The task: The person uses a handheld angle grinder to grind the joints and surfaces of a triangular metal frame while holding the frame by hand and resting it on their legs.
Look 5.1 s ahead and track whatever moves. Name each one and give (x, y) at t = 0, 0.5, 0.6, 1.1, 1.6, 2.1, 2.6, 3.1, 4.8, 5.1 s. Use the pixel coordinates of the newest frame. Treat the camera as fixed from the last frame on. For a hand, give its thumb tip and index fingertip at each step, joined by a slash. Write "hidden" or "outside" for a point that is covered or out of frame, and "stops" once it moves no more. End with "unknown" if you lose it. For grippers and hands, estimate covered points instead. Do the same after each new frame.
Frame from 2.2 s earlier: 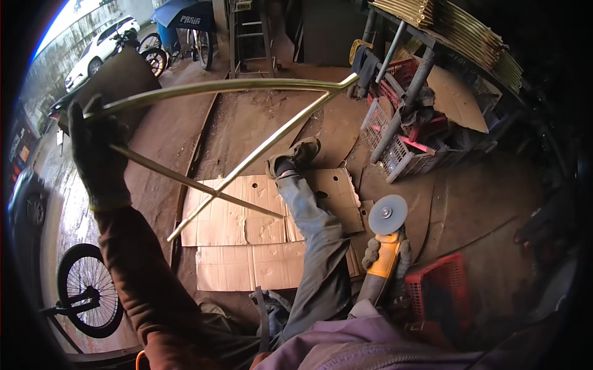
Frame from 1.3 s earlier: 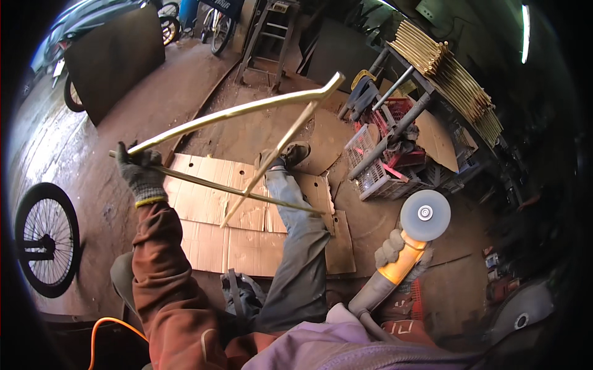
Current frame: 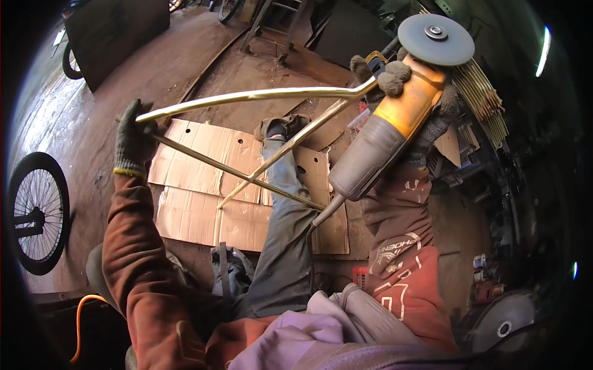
gold triangular metal tube frame: (259, 134) (251, 133) (259, 135) (274, 137) (286, 154) (295, 174) (299, 177) (294, 162) (236, 126) (228, 119)
orange and grey angle grinder: (405, 106) (413, 109) (428, 131) (326, 195) (345, 194) (349, 202) (358, 194) (361, 188) (335, 148) (307, 162)
left hand: (136, 101)/(146, 107) (256, 95)/(249, 95) (266, 97)/(257, 96) (293, 107)/(270, 111) (312, 131)/(290, 127) (326, 157)/(307, 156) (326, 157)/(309, 152) (310, 142)/(294, 136) (222, 70)/(215, 93) (214, 68)/(210, 93)
right hand: (454, 83)/(423, 48) (474, 100)/(426, 56) (472, 124)/(438, 86) (312, 217)/(340, 176) (332, 215)/(365, 177) (337, 224)/(370, 185) (337, 220)/(373, 183) (346, 209)/(381, 176) (319, 176)/(357, 134) (299, 189)/(330, 140)

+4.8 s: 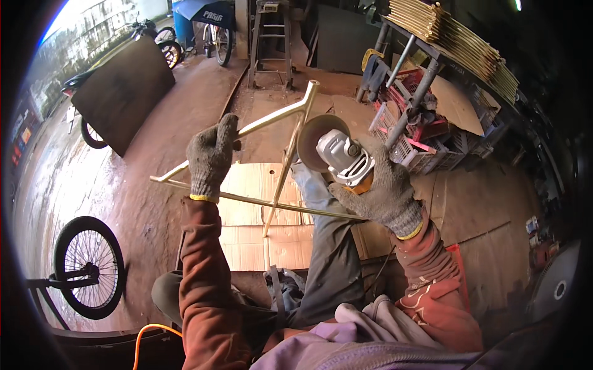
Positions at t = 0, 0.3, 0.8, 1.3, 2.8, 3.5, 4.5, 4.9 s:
gold triangular metal tube frame: (259, 162) (251, 158) (252, 162) (254, 166) (243, 167) (245, 164) stops
orange and grey angle grinder: (345, 160) (323, 179) (323, 177) (324, 165) (291, 201) (284, 197) (291, 180) (285, 189)
left hand: (232, 119)/(234, 138) (226, 118)/(230, 139) (230, 118)/(234, 135) (235, 118)/(238, 134) (217, 119)/(225, 125) (220, 116)/(226, 133) (221, 111)/(229, 128) (225, 109)/(231, 124)
right hand: (337, 187)/(361, 141) (324, 203)/(338, 154) (331, 199)/(335, 149) (335, 190)/(335, 140) (295, 222)/(297, 170) (297, 220)/(292, 162) (308, 207)/(300, 151) (303, 214)/(296, 155)

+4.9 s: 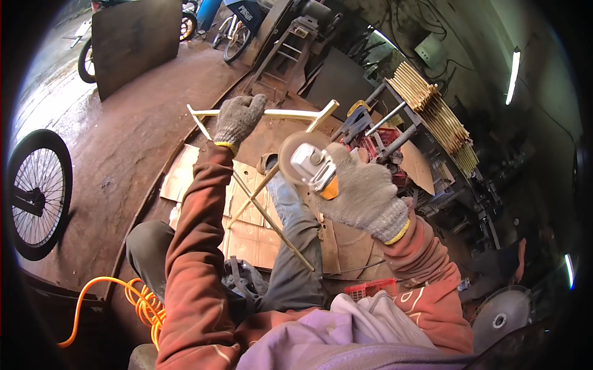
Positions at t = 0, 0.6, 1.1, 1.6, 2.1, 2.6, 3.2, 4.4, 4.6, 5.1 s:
orange and grey angle grinder: (314, 169) (319, 158) (324, 153) (329, 153) (323, 162) (345, 187) (317, 171) (333, 152) (333, 154) (338, 151)
left hand: (263, 96)/(255, 111) (265, 96)/(253, 112) (264, 96)/(252, 112) (263, 97)/(251, 112) (262, 97)/(252, 112) (248, 93)/(238, 110) (248, 101)/(235, 120) (251, 102)/(237, 121) (252, 103)/(238, 121) (253, 103)/(242, 118)
right hand: (319, 193)/(335, 147) (320, 183)/(341, 141) (326, 184)/(341, 138) (323, 183)/(342, 141) (322, 186)/(340, 144) (330, 212)/(359, 171) (308, 193)/(335, 157) (323, 175)/(348, 140) (322, 177)/(347, 143) (326, 173)/(349, 141)

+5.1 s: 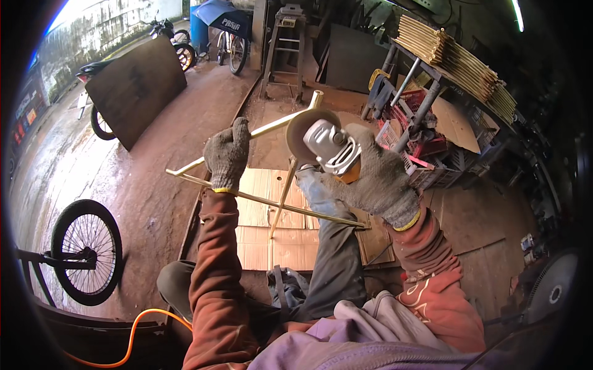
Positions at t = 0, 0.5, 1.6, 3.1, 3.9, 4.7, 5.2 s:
gold triangular metal tube frame: (266, 164) (254, 159) (269, 166) stops
orange and grey angle grinder: (334, 149) (368, 221) (345, 190) (354, 137) (342, 156) (346, 152) (337, 156)
left hand: (243, 122)/(242, 137) (231, 120)/(228, 132) (253, 124)/(251, 141) (257, 121)/(257, 135) stops
right hand: (328, 177)/(344, 134) (372, 198)/(361, 187) (334, 219)/(354, 168) (346, 173)/(363, 123) (339, 184)/(352, 138) (341, 183)/(354, 135) (337, 184)/(350, 138)

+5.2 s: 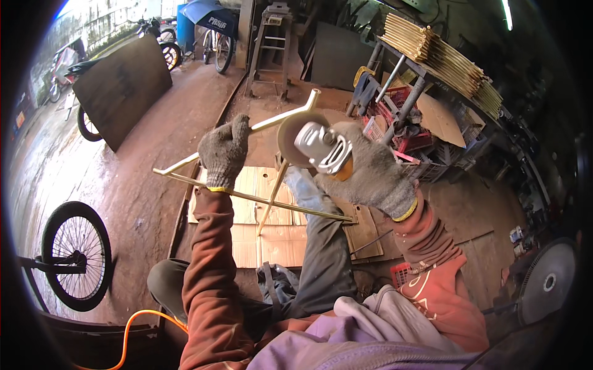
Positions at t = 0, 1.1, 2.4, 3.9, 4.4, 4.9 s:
gold triangular metal tube frame: (255, 159) (256, 160) (249, 158) (278, 165) (280, 164) (283, 164)
orange and grey angle grinder: (324, 149) (329, 145) (315, 177) (336, 179) (348, 163) (355, 158)
left hand: (245, 118)/(243, 132) (246, 118)/(244, 132) (237, 117)/(237, 130) (295, 132)/(273, 150) stops
right hand: (324, 176)/(337, 131) (334, 172)/(345, 123) (314, 199)/(325, 158) (339, 197)/(348, 161) (344, 186)/(358, 150) (356, 181)/(366, 143)

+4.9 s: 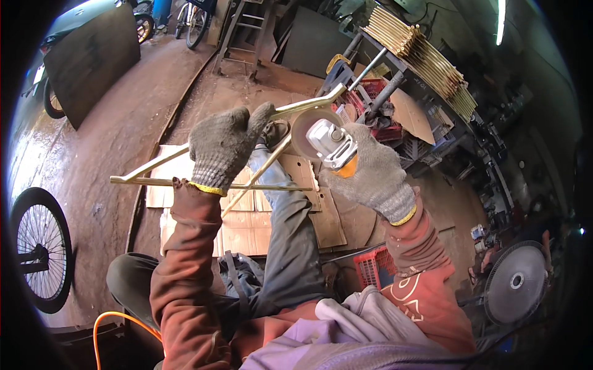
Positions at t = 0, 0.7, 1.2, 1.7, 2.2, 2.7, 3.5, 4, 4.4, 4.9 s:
orange and grey angle grinder: (332, 145) (332, 146) (337, 143) (338, 144) (336, 143) (332, 144) (330, 148) (297, 163) (304, 161) (315, 150)
left hand: (271, 113)/(243, 132) (271, 112)/(242, 133) (268, 112)/(240, 132) (263, 111)/(238, 129) (266, 110)/(240, 131) (271, 113)/(243, 133) (264, 110)/(238, 127) (263, 113)/(243, 124) (260, 112)/(238, 125) (256, 107)/(233, 126)
right hand: (331, 170)/(345, 131) (331, 172)/(345, 130) (332, 171)/(348, 128) (333, 170)/(348, 128) (333, 169)/(347, 128) (328, 172)/(341, 130) (324, 172)/(339, 136) (290, 188)/(306, 148) (297, 186)/(314, 149) (305, 182)/(324, 144)

